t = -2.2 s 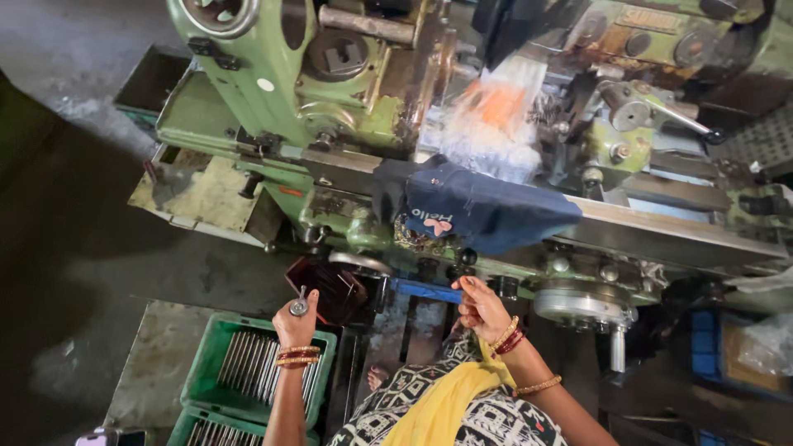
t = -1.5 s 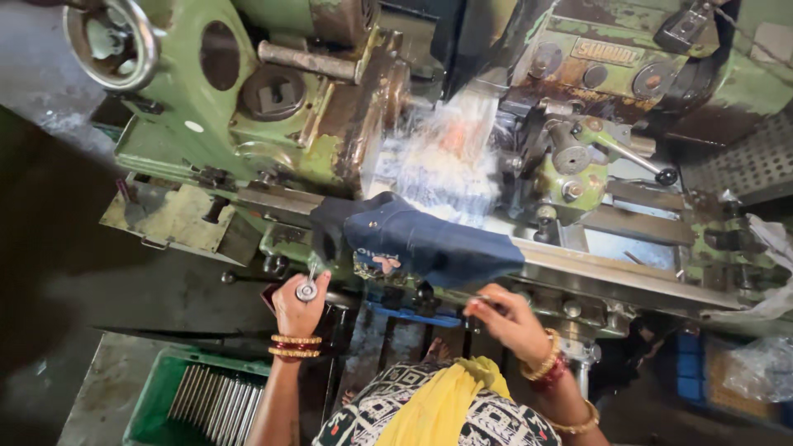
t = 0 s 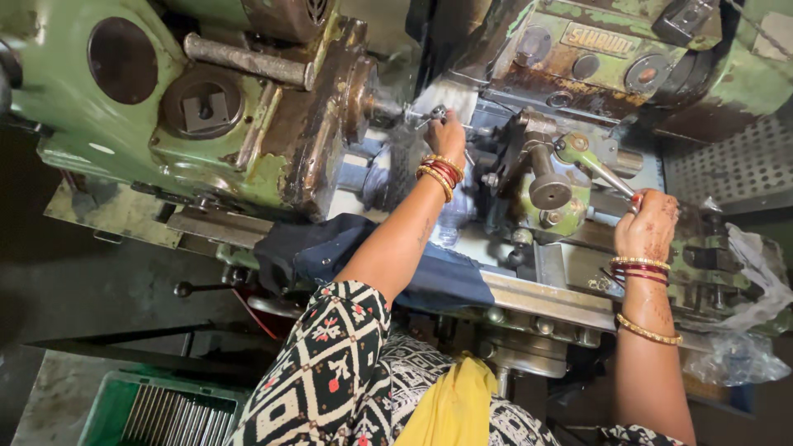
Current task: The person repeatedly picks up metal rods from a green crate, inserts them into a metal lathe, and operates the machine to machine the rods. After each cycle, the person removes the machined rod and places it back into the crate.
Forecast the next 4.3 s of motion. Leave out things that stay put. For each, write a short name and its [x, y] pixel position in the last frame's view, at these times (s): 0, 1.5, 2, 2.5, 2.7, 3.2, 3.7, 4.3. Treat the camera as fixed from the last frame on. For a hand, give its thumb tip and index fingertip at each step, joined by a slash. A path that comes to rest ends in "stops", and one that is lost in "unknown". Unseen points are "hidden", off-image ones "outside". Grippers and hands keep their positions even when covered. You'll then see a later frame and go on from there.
steel rod: [472, 129] [472, 129] [472, 129] [431, 146] [440, 160] [439, 154] [439, 149] [435, 134]
steel rod: [456, 140] [447, 139] [446, 138] [444, 127] [432, 142] [432, 137] [439, 134] [438, 124]
metal drive dog clamp: [437, 114] [426, 114] [425, 114] [415, 108] [413, 130] [404, 129] [407, 127] [402, 117]
tailstock lever with black knob: [607, 176] [600, 178] [598, 177] [592, 177] [598, 180] [595, 186] [591, 190] [603, 178]
left hand: [448, 110]/[442, 119] [436, 110]/[439, 120] [435, 111]/[437, 115] [427, 105]/[430, 110] [424, 122]/[425, 134] [412, 121]/[417, 128] [413, 120]/[423, 120] [410, 113]/[421, 115]
right hand: [635, 204]/[637, 197] [631, 213]/[633, 203] [632, 213]/[630, 203] [619, 218]/[622, 208] [629, 207]/[632, 200] [629, 208]/[630, 202] [616, 229]/[619, 219] [639, 222]/[639, 194]

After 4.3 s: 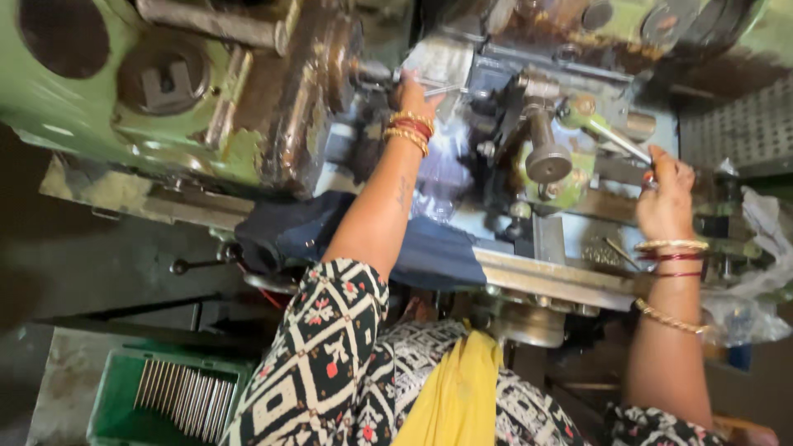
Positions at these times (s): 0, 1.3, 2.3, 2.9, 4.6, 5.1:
steel rod: [432, 94] [185, 347] [244, 333] [182, 395] hidden hidden
metal drive dog clamp: hidden [203, 324] [263, 308] [335, 304] [318, 294] [303, 282]
tailstock lever with black knob: [616, 139] hidden hidden hidden [588, 190] [588, 190]
left hand: [406, 72]/[419, 73] [208, 320]/[189, 313] [230, 351]/[238, 344] [180, 406]/[181, 386] unknown
right hand: [653, 186]/[655, 155] [325, 312]/[326, 312] [289, 306]/[291, 310] [358, 307]/[360, 311] [334, 295]/[332, 304] [324, 289]/[321, 297]

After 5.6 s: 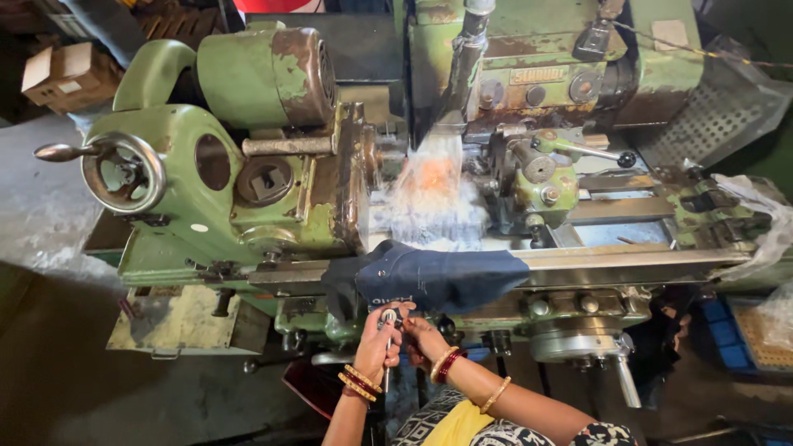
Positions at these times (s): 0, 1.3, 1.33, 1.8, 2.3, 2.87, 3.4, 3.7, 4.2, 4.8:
steel rod: hidden hidden hidden [470, 127] [470, 127] [470, 127] [470, 127] [470, 127] [470, 127] [464, 145]
steel rod: [388, 352] [362, 336] [361, 334] [417, 151] [469, 176] [461, 160] [461, 160] [460, 161] [458, 162] [452, 159]
metal drive dog clamp: [392, 317] [387, 333] [385, 332] [408, 135] [447, 163] [436, 154] [435, 153] [435, 154] [433, 154] [425, 155]
tailstock lever with black knob: [589, 152] [589, 152] [589, 152] [589, 152] [583, 148] [581, 153] [582, 154] [581, 155] [581, 156] [577, 169]
left hand: [391, 321]/[392, 309] [398, 319]/[379, 331] [396, 316]/[378, 329] [428, 143]/[429, 148] [455, 162]/[464, 170] [443, 148]/[447, 155] [443, 148]/[446, 156] [442, 149]/[446, 156] [441, 149]/[444, 156] [430, 146]/[433, 152]
right hand: [407, 319]/[407, 329] [429, 337]/[430, 348] [435, 339]/[436, 349] [614, 165]/[612, 163] [618, 165]/[614, 157] [617, 171]/[614, 164] [619, 174]/[615, 164] [617, 173]/[614, 164] [617, 174]/[613, 164] [611, 179]/[610, 174]

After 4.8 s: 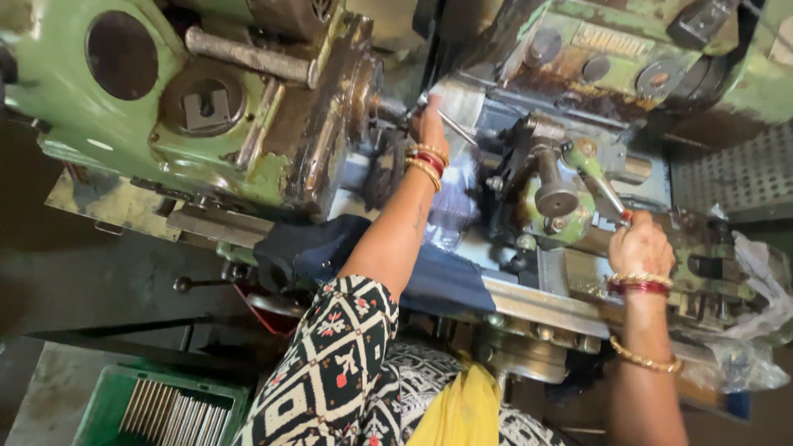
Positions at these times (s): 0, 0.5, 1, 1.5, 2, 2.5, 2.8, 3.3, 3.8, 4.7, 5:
steel rod: [452, 142] [444, 152] [449, 138] [349, 188] [102, 311] outside outside outside outside outside outside
metal drive dog clamp: [421, 102] [414, 111] [412, 111] [402, 113] hidden hidden hidden hidden hidden hidden hidden
metal drive dog clamp: hidden hidden hidden hidden [199, 202] [256, 340] [243, 354] [254, 365] [257, 362] [308, 268] [328, 288]
tailstock lever with black knob: [601, 186] [610, 180] [608, 180] [619, 188] stops
left hand: [433, 90]/[435, 97] [421, 107]/[426, 116] [421, 102]/[425, 106] [468, 152]/[461, 152] [203, 234]/[188, 221] [225, 366]/[210, 357] [216, 384]/[196, 372] [229, 390]/[213, 377] [231, 389]/[217, 375] [233, 401]/[231, 386] [234, 393]/[236, 391]
right hand: [634, 217]/[637, 208] [644, 212]/[647, 204] [634, 222]/[638, 205] [672, 332]/[675, 322] [545, 365]/[554, 359] [274, 338]/[271, 341] [242, 356]/[245, 368] [233, 368]/[239, 381] [235, 370]/[242, 381] [301, 293]/[303, 296] [316, 308]/[320, 312]

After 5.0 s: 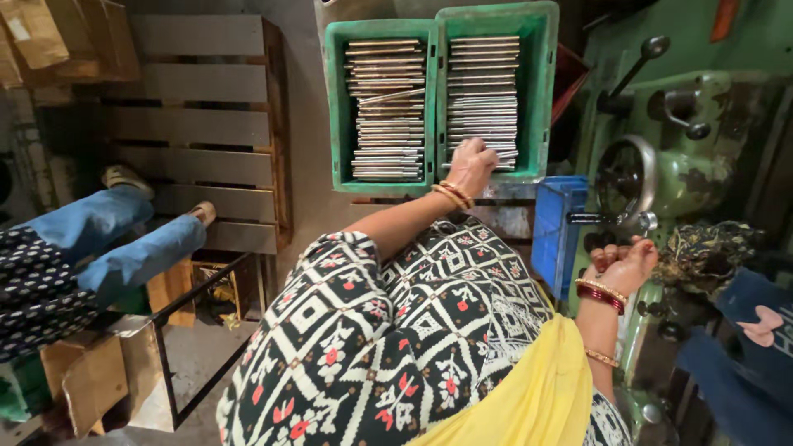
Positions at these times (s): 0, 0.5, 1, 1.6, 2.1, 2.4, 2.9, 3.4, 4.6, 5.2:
steel rod: [392, 95] [380, 97] [436, 87] [619, 229] [637, 257] [776, 337] outside outside outside outside
metal drive dog clamp: [646, 223] [657, 226] [637, 221] [618, 179] [639, 202] [685, 253] [660, 294] outside outside outside
left hand: [490, 160]/[492, 161] [373, 109]/[377, 97] [451, 71]/[449, 81] [614, 192]/[631, 174] [632, 210]/[644, 201] [703, 271]/[726, 257] [722, 335]/[714, 321] outside outside outside
right hand: [650, 237]/[638, 237] [658, 241]/[646, 243] [640, 237]/[626, 238] [619, 197]/[608, 197] [645, 242]/[652, 233] [684, 263]/[677, 261] [630, 283]/[614, 301] outside outside outside

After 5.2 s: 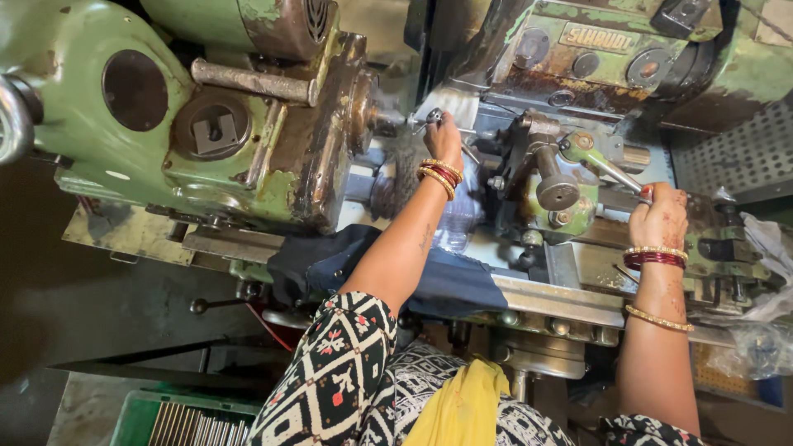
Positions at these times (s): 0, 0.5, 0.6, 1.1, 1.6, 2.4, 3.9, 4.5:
steel rod: [463, 131] [463, 131] [463, 131] [463, 131] [445, 158] [449, 145] [251, 388] [252, 373]
steel rod: [457, 141] [457, 140] [458, 141] [452, 131] [440, 137] [455, 126] hidden hidden
metal drive dog clamp: [411, 121] [411, 121] [411, 121] hidden hidden hidden [251, 374] [239, 365]
metal drive dog clamp: [435, 118] [435, 117] [434, 117] [424, 113] [412, 126] [414, 118] hidden hidden
left hand: [444, 113]/[447, 117] [444, 113]/[445, 116] [444, 113]/[446, 117] [438, 106]/[443, 117] [421, 120]/[427, 127] [433, 109]/[435, 113] [253, 386]/[233, 373] [243, 366]/[234, 360]
right hand: [646, 203]/[648, 190] [649, 202]/[650, 191] [649, 204]/[650, 194] [643, 210]/[643, 202] [647, 206]/[648, 196] [730, 227]/[732, 208] [269, 353]/[278, 361] [260, 353]/[262, 357]

